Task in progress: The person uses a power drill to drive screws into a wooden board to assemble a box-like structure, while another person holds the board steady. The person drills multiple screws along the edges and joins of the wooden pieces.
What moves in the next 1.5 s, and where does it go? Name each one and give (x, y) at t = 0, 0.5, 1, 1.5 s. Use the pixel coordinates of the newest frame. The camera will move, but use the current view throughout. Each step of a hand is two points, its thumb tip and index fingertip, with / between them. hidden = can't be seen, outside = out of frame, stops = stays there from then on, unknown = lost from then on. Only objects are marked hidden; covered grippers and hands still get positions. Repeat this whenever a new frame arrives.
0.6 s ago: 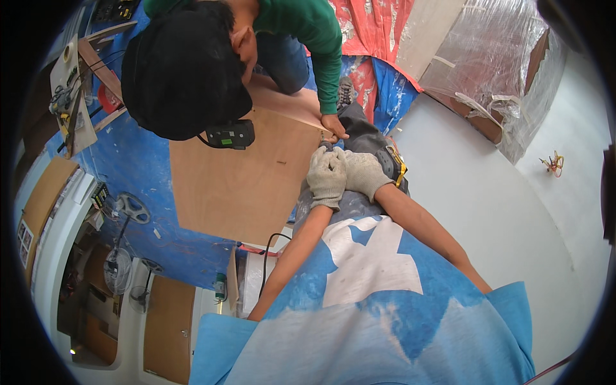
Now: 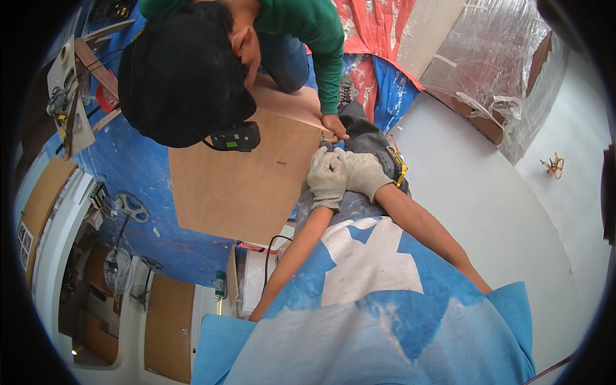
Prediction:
yellow and black cordless drill: (333, 154) (333, 150) (384, 172) (415, 171)
left hand: (335, 157)/(334, 154) (333, 152)/(333, 150) (335, 159)/(334, 150) (343, 127)/(323, 131)
right hand: (335, 173)/(340, 159) (335, 167)/(338, 155) (395, 181)/(390, 160) (414, 177)/(415, 161)

